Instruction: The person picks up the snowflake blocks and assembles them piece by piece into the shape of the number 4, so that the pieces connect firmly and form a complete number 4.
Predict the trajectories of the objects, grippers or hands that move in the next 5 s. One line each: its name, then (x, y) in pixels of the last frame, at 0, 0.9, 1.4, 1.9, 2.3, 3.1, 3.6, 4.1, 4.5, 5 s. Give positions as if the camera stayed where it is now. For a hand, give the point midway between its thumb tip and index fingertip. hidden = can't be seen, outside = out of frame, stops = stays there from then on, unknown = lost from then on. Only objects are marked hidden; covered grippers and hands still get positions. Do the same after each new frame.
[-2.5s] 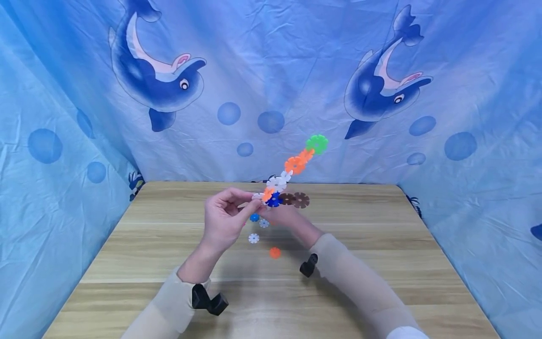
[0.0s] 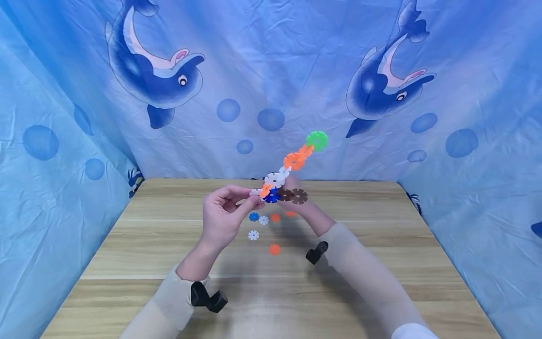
multicolored snowflake block assembly: (275, 180) (266, 173) (268, 177) (270, 179) (270, 178) (265, 176) (265, 176) (268, 178) stops

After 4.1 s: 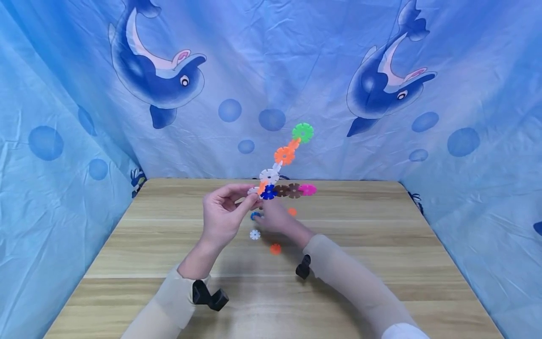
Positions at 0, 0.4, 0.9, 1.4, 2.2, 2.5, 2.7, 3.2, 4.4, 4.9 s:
light blue snowflake block: (255, 216) (253, 219) (254, 222) (267, 204) (311, 181) (318, 182) (321, 186) (321, 193) (317, 194) (314, 200)
right hand: (245, 213) (246, 225) (246, 225) (262, 205) (314, 185) (321, 185) (324, 190) (323, 199) (320, 203) (318, 207)

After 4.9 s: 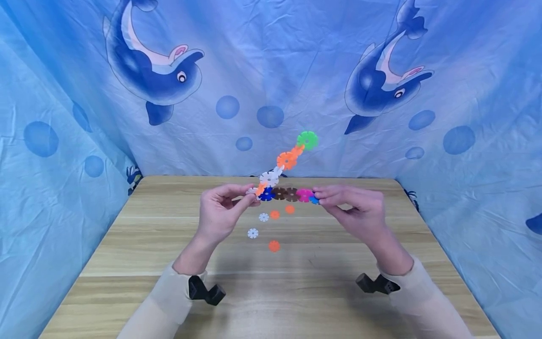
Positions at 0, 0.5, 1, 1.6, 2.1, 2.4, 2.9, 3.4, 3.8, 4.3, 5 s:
multicolored snowflake block assembly: (269, 179) (269, 175) (264, 173) (263, 174) (263, 175) (264, 175) (264, 176) (264, 175) (260, 164) (260, 166) (268, 173)
pink snowflake block: (305, 195) (305, 190) (301, 190) (301, 189) (300, 190) (301, 192) (302, 193) (301, 193) (297, 178) (297, 176) (302, 174)
light blue snowflake block: (314, 199) (320, 192) (315, 190) (316, 191) (315, 192) (315, 194) (315, 195) (315, 195) (311, 178) (310, 176) (315, 170)
orange snowflake block: (290, 210) (290, 210) (290, 210) (290, 210) (290, 210) (288, 208) (290, 210) (295, 209) (300, 188) (298, 185) (309, 184)
left hand: (249, 193) (249, 191) (245, 189) (244, 189) (243, 189) (243, 191) (244, 191) (243, 190) (242, 182) (241, 184) (255, 188)
right hand: (316, 205) (317, 190) (308, 182) (293, 192) (284, 203) (281, 211) (282, 215) (287, 209) (293, 191) (297, 193) (302, 191)

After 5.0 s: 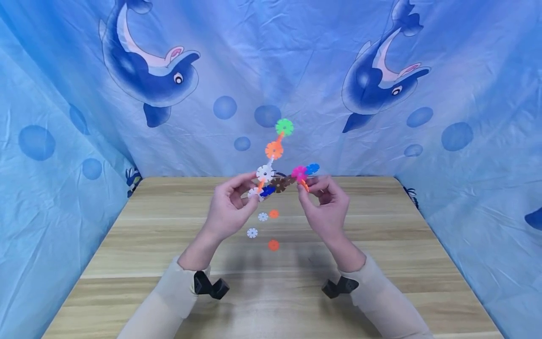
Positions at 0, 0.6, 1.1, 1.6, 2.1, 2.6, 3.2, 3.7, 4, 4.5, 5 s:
multicolored snowflake block assembly: (266, 173) (263, 200) (261, 200) (261, 200) (262, 182) (252, 172) (260, 173) (258, 176) (257, 179) (254, 191) (256, 194)
pink snowflake block: (300, 173) (287, 187) (284, 194) (284, 195) (299, 187) (289, 180) (297, 185) (297, 183) (296, 185) (294, 186) (293, 182)
light blue snowflake block: (313, 169) (292, 174) (288, 185) (290, 187) (313, 185) (302, 178) (312, 184) (312, 181) (311, 182) (306, 180) (304, 175)
orange snowflake block: (305, 186) (298, 194) (292, 199) (290, 201) (303, 198) (291, 193) (298, 198) (300, 195) (300, 195) (298, 192) (300, 190)
orange snowflake block: (274, 246) (274, 246) (274, 246) (274, 246) (274, 246) (274, 246) (273, 247) (284, 235) (291, 215) (302, 198) (307, 198)
left hand: (253, 188) (276, 197) (278, 197) (280, 198) (276, 192) (263, 186) (269, 188) (269, 191) (270, 194) (269, 200) (280, 192)
right hand: (300, 190) (294, 198) (289, 202) (288, 204) (299, 201) (264, 234) (265, 252) (274, 240) (286, 216) (299, 197) (306, 196)

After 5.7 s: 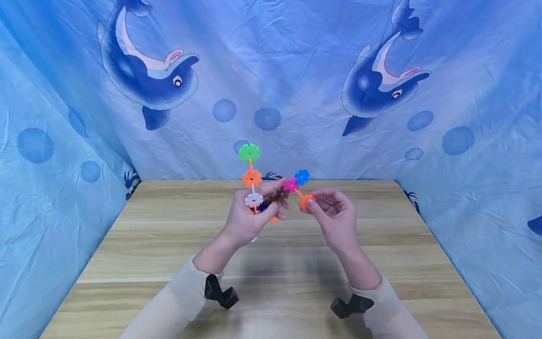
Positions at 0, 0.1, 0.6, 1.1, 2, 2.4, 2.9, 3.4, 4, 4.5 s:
multicolored snowflake block assembly: (254, 201) (254, 201) (251, 199) (251, 199) (256, 199) (258, 202) (258, 185) (259, 168) (249, 169) (242, 168)
pink snowflake block: (290, 185) (291, 185) (289, 186) (289, 186) (292, 188) (291, 188) (296, 186) (294, 179) (283, 183) (277, 180)
light blue snowflake block: (302, 177) (302, 177) (300, 178) (300, 179) (304, 181) (302, 181) (309, 185) (309, 180) (297, 184) (291, 182)
orange snowflake block: (299, 193) (299, 193) (298, 195) (298, 195) (300, 197) (297, 196) (299, 196) (296, 191) (283, 193) (277, 191)
orange snowflake block: (307, 202) (307, 203) (309, 204) (308, 204) (308, 205) (305, 204) (301, 205) (295, 201) (282, 203) (276, 201)
left hand: (280, 193) (280, 193) (278, 195) (278, 196) (282, 195) (282, 195) (275, 191) (277, 191) (273, 185) (267, 185)
right hand: (305, 200) (305, 200) (306, 203) (306, 203) (305, 204) (302, 204) (299, 205) (294, 200) (281, 203) (271, 206)

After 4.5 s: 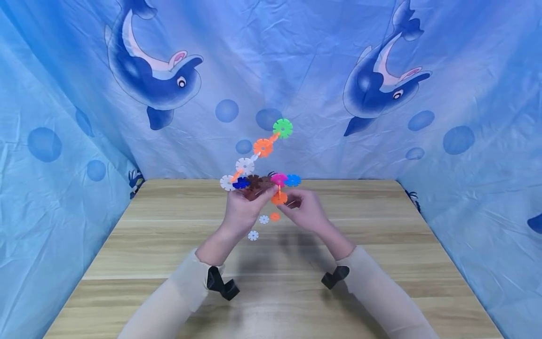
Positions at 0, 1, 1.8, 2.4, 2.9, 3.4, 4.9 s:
multicolored snowflake block assembly: (246, 167) (251, 170) (253, 171) (253, 170) (257, 171) (260, 171) (250, 170)
pink snowflake block: (279, 179) (285, 186) (288, 188) (287, 186) (288, 188) (291, 190) (285, 188)
light blue snowflake block: (293, 181) (299, 187) (302, 190) (301, 188) (302, 191) (305, 193) (299, 192)
orange snowflake block: (279, 189) (285, 195) (287, 197) (286, 195) (287, 198) (290, 200) (283, 198)
orange snowflake block: (279, 199) (284, 204) (286, 206) (284, 204) (285, 206) (288, 209) (283, 206)
orange snowflake block: (275, 217) (275, 216) (278, 219) (302, 201) (307, 178) (298, 170) (286, 178)
left hand: (270, 184) (272, 187) (275, 188) (274, 187) (276, 189) (279, 190) (272, 187)
right hand: (273, 205) (265, 212) (272, 221) (295, 203) (303, 176) (293, 167) (283, 172)

